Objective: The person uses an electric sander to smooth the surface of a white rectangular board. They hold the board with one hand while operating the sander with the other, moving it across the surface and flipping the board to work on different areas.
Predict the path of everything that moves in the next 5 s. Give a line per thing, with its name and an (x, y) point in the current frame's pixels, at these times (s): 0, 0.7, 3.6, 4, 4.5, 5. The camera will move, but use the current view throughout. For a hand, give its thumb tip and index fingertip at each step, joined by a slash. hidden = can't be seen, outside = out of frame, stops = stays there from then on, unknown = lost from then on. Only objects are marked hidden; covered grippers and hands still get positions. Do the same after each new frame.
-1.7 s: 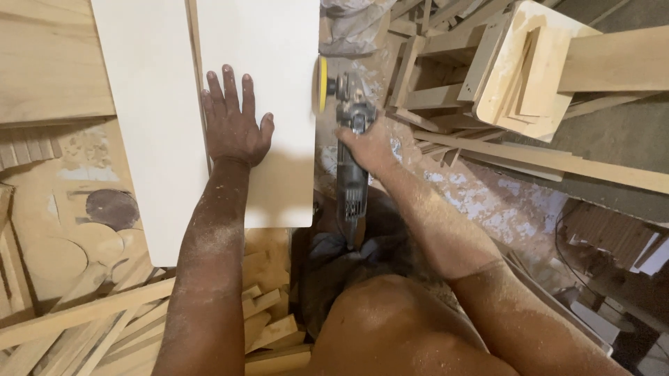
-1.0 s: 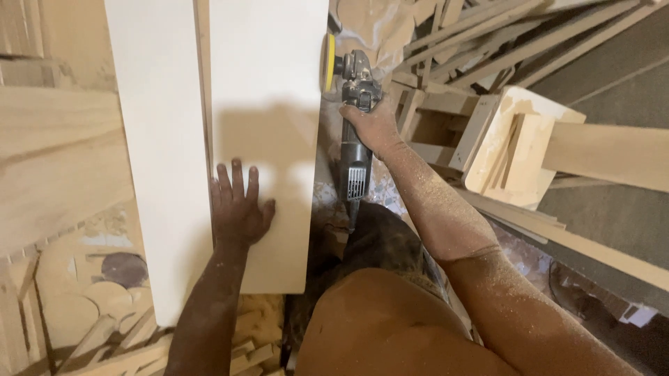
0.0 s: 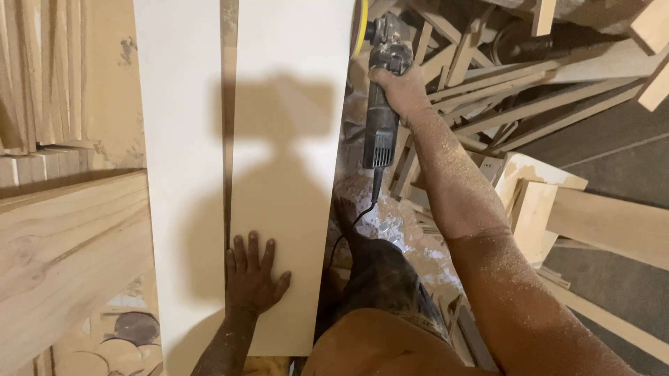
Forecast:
black electric sander with yellow disc: (385, 92) (386, 91) outside outside outside (352, 341)
wide white rectangular board: (285, 167) (289, 180) (291, 295) (293, 299) (293, 299) (278, 283)
left hand: (289, 274)/(271, 240) (292, 270)/(274, 237) (297, 287)/(282, 278) (292, 308)/(275, 279) (293, 309)/(275, 279) (289, 317)/(273, 288)
right hand: (371, 75)/(381, 68) (375, 74)/(381, 75) (337, 372)/(340, 365) outside/(339, 373) outside/(339, 372) (340, 326)/(346, 324)

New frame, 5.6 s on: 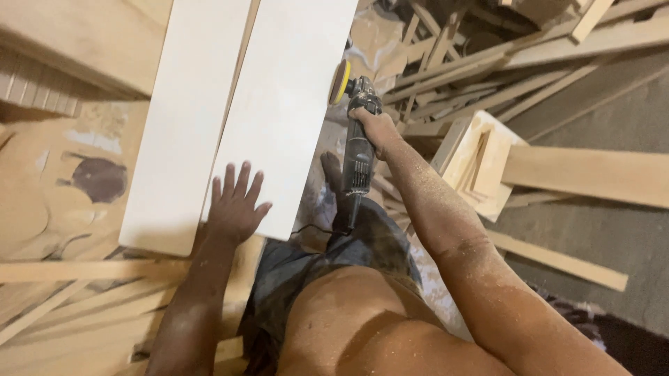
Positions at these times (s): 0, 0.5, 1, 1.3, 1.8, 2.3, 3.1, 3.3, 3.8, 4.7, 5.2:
black electric sander with yellow disc: (360, 136) (385, 30) outside outside outside outside outside (436, 15) (454, 83) (446, 191) (452, 192)
wide white rectangular board: (284, 110) (285, 72) (285, 86) (296, 55) (298, 53) (295, 47) (291, 68) (281, 92) (280, 67) (255, 145) (265, 74)
left hand: (271, 202)/(262, 171) (263, 220)/(254, 186) (270, 197)/(253, 183) (335, 84)/(293, 48) (336, 87)/(290, 56) (333, 83)/(289, 49) (357, 95)/(311, 53) (323, 97)/(312, 74) (262, 29)/(256, 50) (184, 126)/(184, 156) outside/(122, 44)
right hand: (350, 113)/(363, 119) (379, 4)/(386, 10) outside outside outside outside outside outside (456, 66)/(456, 70) (447, 182)/(449, 177) (455, 183)/(454, 179)

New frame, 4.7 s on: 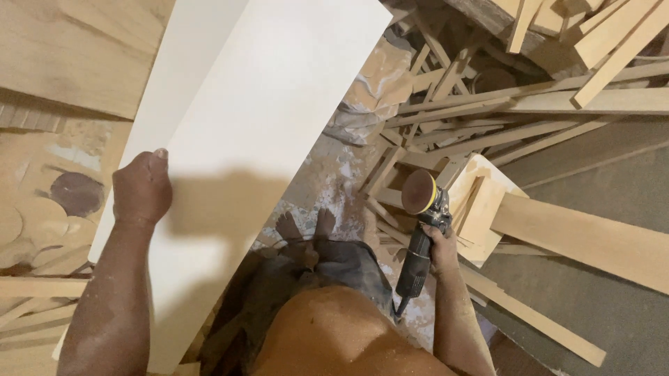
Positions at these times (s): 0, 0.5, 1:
black electric sander with yellow disc: (423, 236) (430, 237) (442, 249)
wide white rectangular board: (230, 172) (233, 116) (241, 97)
left hand: (156, 151)/(156, 178) (74, 28)/(76, 88) (168, 28)/(133, 49)
right hand: (425, 228)/(429, 221) (433, 230)/(434, 224) (449, 242)/(451, 237)

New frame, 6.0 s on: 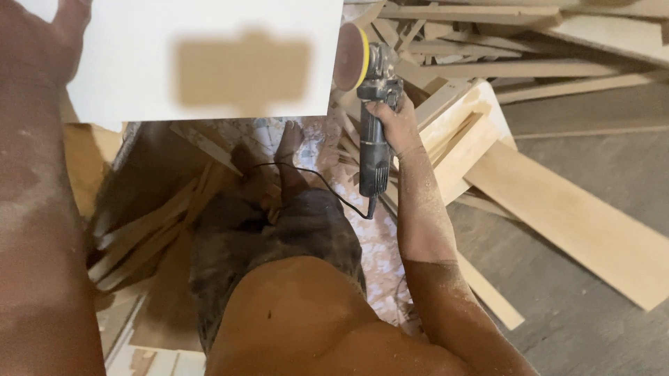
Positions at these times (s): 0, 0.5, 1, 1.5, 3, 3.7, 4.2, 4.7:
black electric sander with yellow disc: (373, 115) (356, 164) (304, 165) (333, 168) (301, 158) (369, 215) (327, 202) (252, 172)
wide white rectangular board: hidden hidden (134, 27) (103, 22) (34, 20) outside outside outside
right hand: (371, 105)/(376, 99) (352, 155)/(359, 145) (309, 158)/(319, 153) (329, 163)/(342, 156) (309, 151)/(303, 152) (380, 204)/(378, 204) (333, 200)/(334, 197) (238, 178)/(255, 170)

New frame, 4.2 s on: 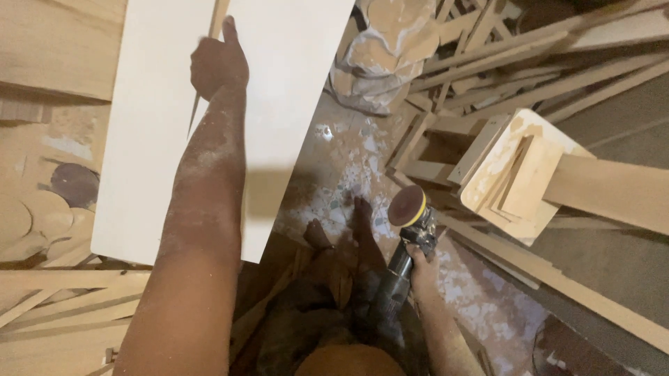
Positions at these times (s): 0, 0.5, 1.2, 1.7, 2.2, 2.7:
black electric sander with yellow disc: (406, 253) (336, 238) (319, 276) (310, 271) (321, 226) (334, 192)
wide white rectangular board: (274, 110) (268, 134) (259, 172) (259, 171) (258, 169) (261, 165)
right hand: (410, 250)/(411, 247) (327, 245)/(338, 237) (311, 274)/(331, 259) (297, 269)/(324, 253) (312, 220)/(324, 214) (326, 184)/(336, 180)

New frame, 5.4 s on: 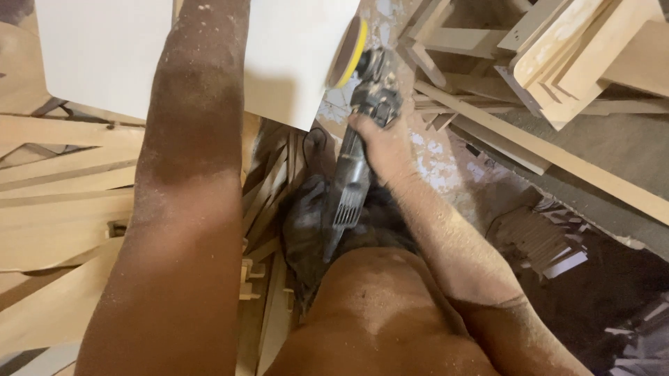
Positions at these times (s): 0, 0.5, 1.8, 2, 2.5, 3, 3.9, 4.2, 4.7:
black electric sander with yellow disc: (362, 131) (339, 191) (512, 57) (529, 34) (579, 8) (541, 50) (481, 117) (439, 115) (389, 123)
wide white rectangular board: (287, 52) (293, 47) outside outside outside outside outside outside outside
left hand: (276, 31)/outside (282, 46)/(257, 4) outside outside outside outside outside (291, 7)/outside (285, 5)/outside
right hand: (346, 115)/(364, 103) (326, 179)/(338, 169) (532, 37)/(511, 48) (549, 13)/(525, 21) outside/(565, 6) (592, 18)/(568, 32) (488, 105)/(489, 103) (444, 108)/(444, 110) (407, 102)/(395, 113)

